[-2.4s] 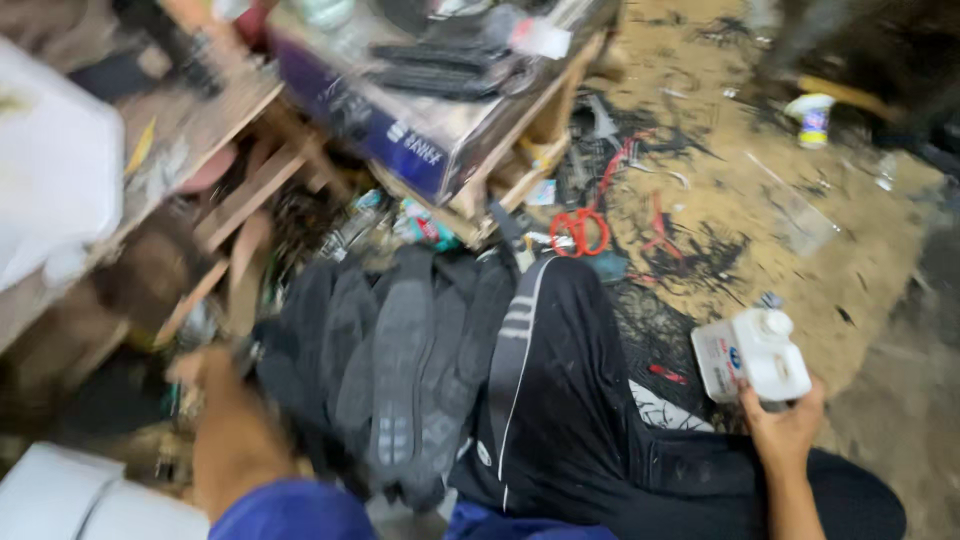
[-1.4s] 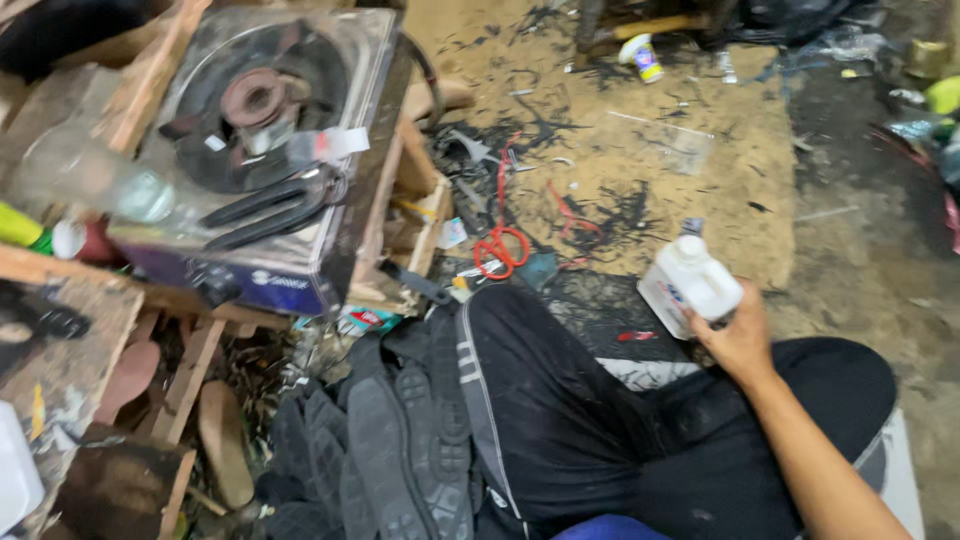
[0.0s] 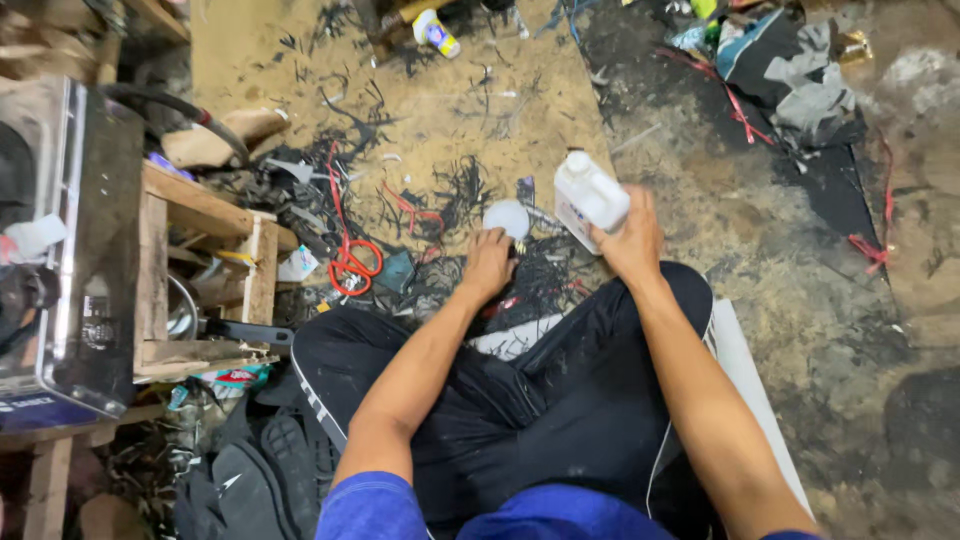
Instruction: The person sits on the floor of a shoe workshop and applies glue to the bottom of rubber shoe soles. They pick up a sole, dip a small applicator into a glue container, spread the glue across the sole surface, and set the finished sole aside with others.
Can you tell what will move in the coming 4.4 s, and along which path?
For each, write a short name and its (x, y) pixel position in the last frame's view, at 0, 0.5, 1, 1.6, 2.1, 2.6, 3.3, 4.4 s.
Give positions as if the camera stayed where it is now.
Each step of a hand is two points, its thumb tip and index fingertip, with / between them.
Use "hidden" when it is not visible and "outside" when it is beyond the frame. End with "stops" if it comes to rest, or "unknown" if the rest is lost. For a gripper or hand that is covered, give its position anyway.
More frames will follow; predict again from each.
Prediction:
white plastic glue jug: (591, 202) (557, 218) (553, 219) (554, 218) (554, 212) (542, 212) (556, 210) (572, 206)
white jug cap: (578, 164) hidden hidden hidden hidden hidden (502, 193) (475, 176)
left hand: (512, 252)/(513, 232) (526, 214)/(536, 188) (525, 212)/(529, 190) (521, 210)/(527, 185) (517, 211)/(526, 180) (523, 197)/(504, 190) (508, 189)/(495, 190) (479, 176)/(466, 165)
right hand: (590, 224)/(619, 191) (565, 240)/(574, 200) (564, 242)/(569, 201) (566, 241)/(571, 198) (565, 238)/(571, 196) (561, 243)/(551, 206) (566, 248)/(545, 210) (562, 240)/(531, 223)

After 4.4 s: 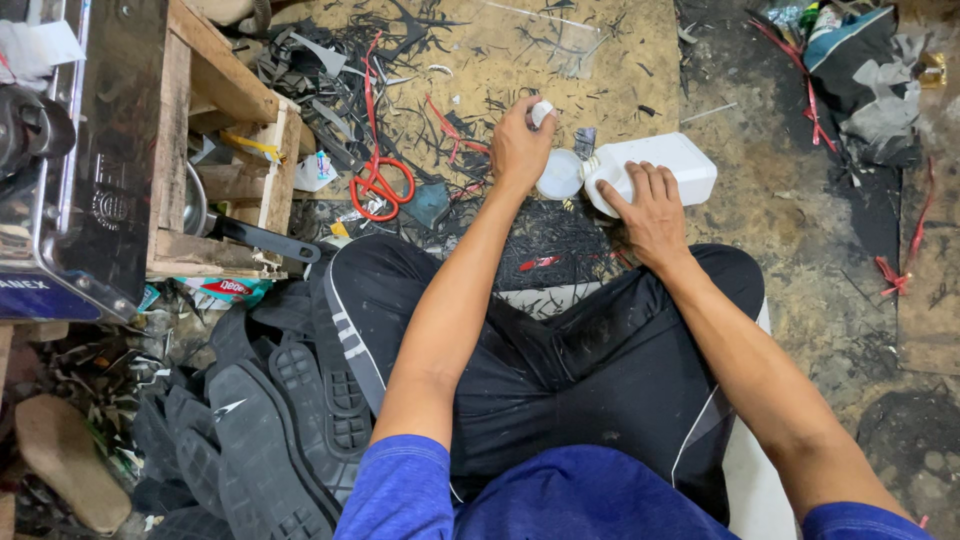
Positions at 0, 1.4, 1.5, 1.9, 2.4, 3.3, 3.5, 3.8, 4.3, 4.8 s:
white plastic glue jug: (651, 172) (645, 178) (640, 176) (630, 175) (640, 177) (795, 208) (800, 208) (812, 216) stops
white jug cap: (540, 114) (556, 129) (563, 134) (595, 146) (626, 139) (806, 165) (842, 170) (859, 181) stops
cloth glue applicator with red tie: (30, 51) (30, 51) (30, 51) (30, 51) (30, 51) (30, 51) (30, 51) (30, 51) outside (560, 219)
left hand: (553, 115)/(537, 99) (567, 138)/(560, 111) (573, 145)/(569, 117) (596, 161)/(602, 133) (579, 170)/(629, 118) (249, 399)/(229, 369) (166, 400)/(141, 373) outside (54, 61)/outside (332, 351)/(288, 328)
right hand: (627, 206)/(601, 181) (632, 216)/(620, 172) (635, 216)/(633, 169) (640, 212)/(659, 169) (647, 203)/(682, 164) (782, 230)/(839, 212) (809, 239)/(866, 233) (822, 250)/(848, 240) (612, 221)/(631, 180) (539, 232)/(526, 209)

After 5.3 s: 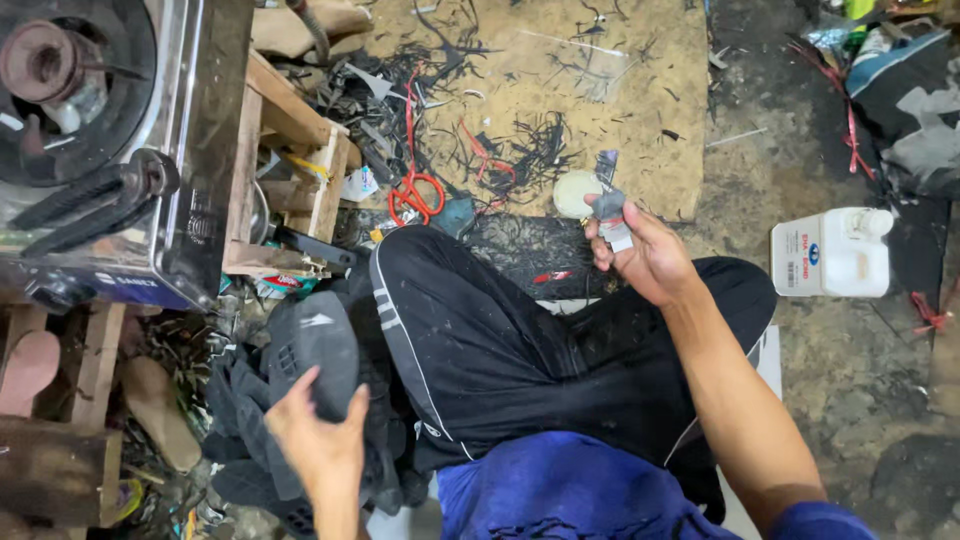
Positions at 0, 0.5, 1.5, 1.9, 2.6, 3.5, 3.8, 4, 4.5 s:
cloth glue applicator with red tie: (612, 219) (629, 220) (612, 202) (597, 194) (590, 198) (599, 246) (577, 294) (592, 251) (580, 272)
black rubber shoe sole: (330, 375) (356, 350) (477, 207) (480, 212) (481, 209) (557, 214) (544, 208) (561, 207) (552, 196)
left hand: (355, 398)/(307, 378) (352, 373)/(300, 336) (443, 208)/(467, 181) (454, 209)/(464, 176) (453, 211)/(469, 180) (515, 237)/(539, 175) (506, 231)/(531, 164) (517, 230)/(542, 164) (509, 218)/(532, 145)
right hand: (631, 202)/(590, 200) (649, 208)/(615, 194) (623, 197)/(609, 184) (594, 200)/(600, 184) (590, 202)/(595, 189) (592, 254)/(607, 225) (582, 296)/(590, 271) (590, 270)/(604, 248) (579, 291)/(587, 271)

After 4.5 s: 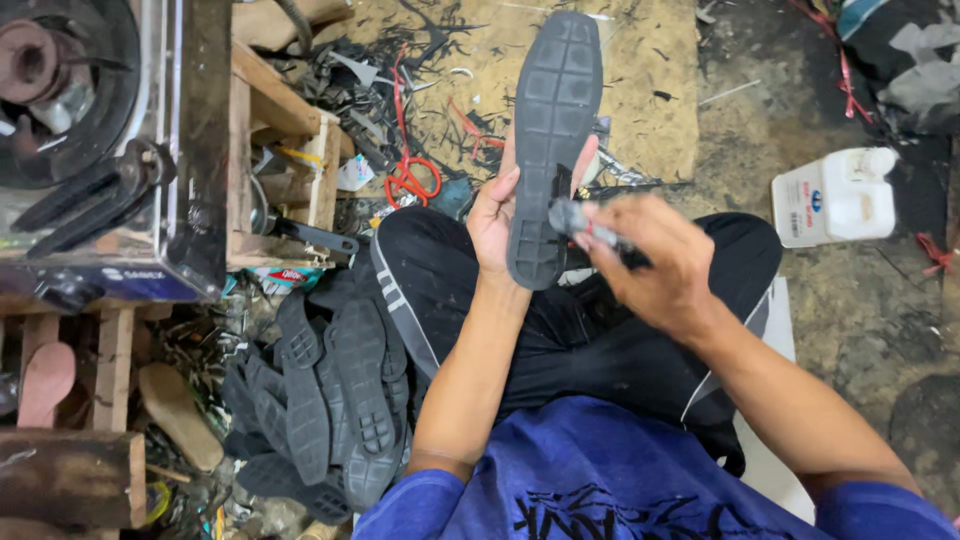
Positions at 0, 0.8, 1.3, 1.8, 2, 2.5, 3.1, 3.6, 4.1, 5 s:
cloth glue applicator with red tie: (585, 225) (535, 273) (549, 231) (568, 219) (620, 136) (583, 169) (577, 202) (543, 248) (572, 188) (559, 204)
black rubber shoe sole: (550, 150) (566, 165) (572, 164) (549, 165) (489, 202) (486, 250) (535, 217) (551, 230) (548, 243) (551, 254)
left hand: (509, 176)/(527, 102) (523, 163)/(548, 105) (512, 157)/(558, 112) (482, 162)/(525, 116) (443, 171)/(477, 132) (447, 205)/(457, 167) (470, 167)/(528, 129) (467, 171)/(556, 132) (461, 183)/(560, 152) (471, 189)/(566, 153)
right hand: (585, 244)/(593, 220) (564, 270)/(553, 254) (565, 243)/(567, 225) (592, 229)/(596, 206) (619, 145)/(630, 128) (586, 176)/(586, 165) (578, 211)/(587, 187) (545, 254)/(552, 236) (563, 216)/(569, 199) (573, 206)/(582, 190)

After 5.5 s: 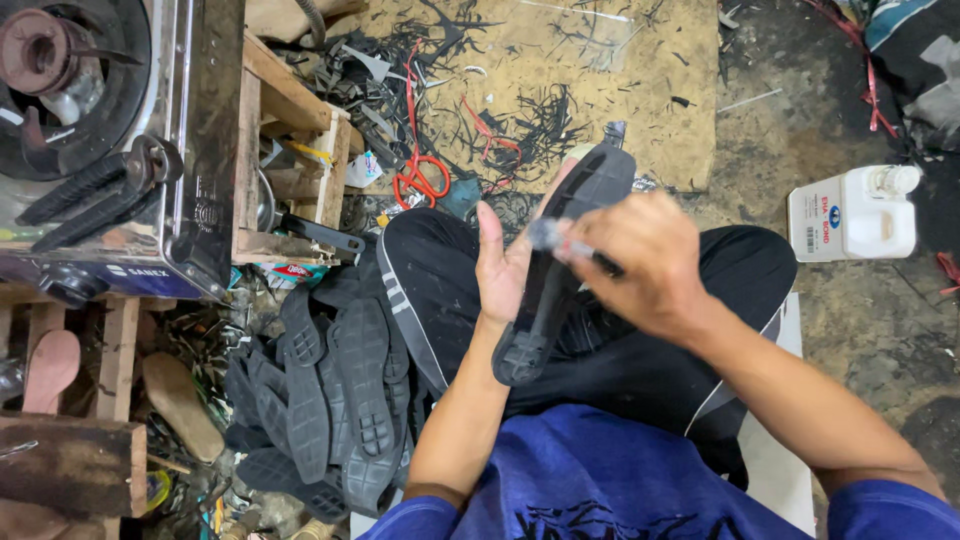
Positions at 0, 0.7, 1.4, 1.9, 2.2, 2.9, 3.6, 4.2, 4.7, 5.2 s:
cloth glue applicator with red tie: (561, 240) (619, 153) (638, 160) (625, 170) (606, 230) (600, 173) (604, 162) (564, 274) (580, 217) (624, 166)
black rubber shoe sole: (558, 266) (552, 275) (528, 272) (543, 268) (524, 260) (497, 271) (529, 246) (538, 237) (549, 247) (554, 258)
left hand: (473, 202)/(577, 170) (466, 210)/(576, 174) (447, 215)/(551, 196) (455, 216)/(558, 200) (450, 211)/(532, 185) (470, 229)/(499, 202) (489, 236)/(524, 189) (494, 237)/(519, 172) (500, 225)/(560, 194) (492, 228)/(560, 183)
right hand: (574, 244)/(578, 226) (623, 164)/(635, 140) (639, 173)/(647, 144) (629, 192)/(635, 165) (621, 225)/(626, 209) (603, 179)/(604, 167) (604, 179)/(610, 153) (580, 273)/(586, 256) (588, 237)/(594, 224) (618, 190)/(626, 172)

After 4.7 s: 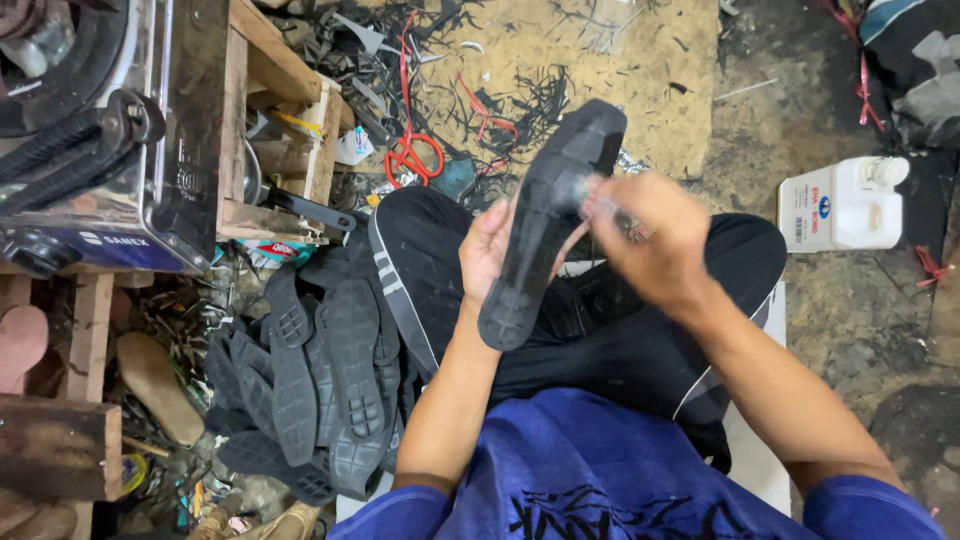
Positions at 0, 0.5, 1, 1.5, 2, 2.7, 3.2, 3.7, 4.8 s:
cloth glue applicator with red tie: (582, 192) (627, 141) (543, 269) (569, 241) (560, 241) (645, 198) (643, 186) (661, 170) (596, 149)
black rubber shoe sole: (547, 224) (552, 236) (554, 228) (550, 196) (557, 174) (672, 38) (683, 33) stops
black rubber shoe sole: (355, 359) (355, 359) (355, 359) (355, 359) (355, 359) (355, 359) (355, 359) (355, 359) (406, 258)
left hand: (499, 199)/(562, 169) (491, 201)/(562, 158) (494, 194)/(559, 172) (494, 182)/(546, 154) (503, 165)/(553, 144) (685, 13)/outside (571, 115)/(577, 88) (269, 332)/(250, 310) (376, 266)/(400, 221)
right hand: (589, 213)/(596, 198) (620, 166)/(629, 147) (563, 268)/(559, 248) (567, 255)/(569, 238) (569, 247)/(567, 225) (632, 197)/(634, 190) (648, 186)/(647, 183) (659, 178)/(665, 167) (595, 151)/(601, 144)

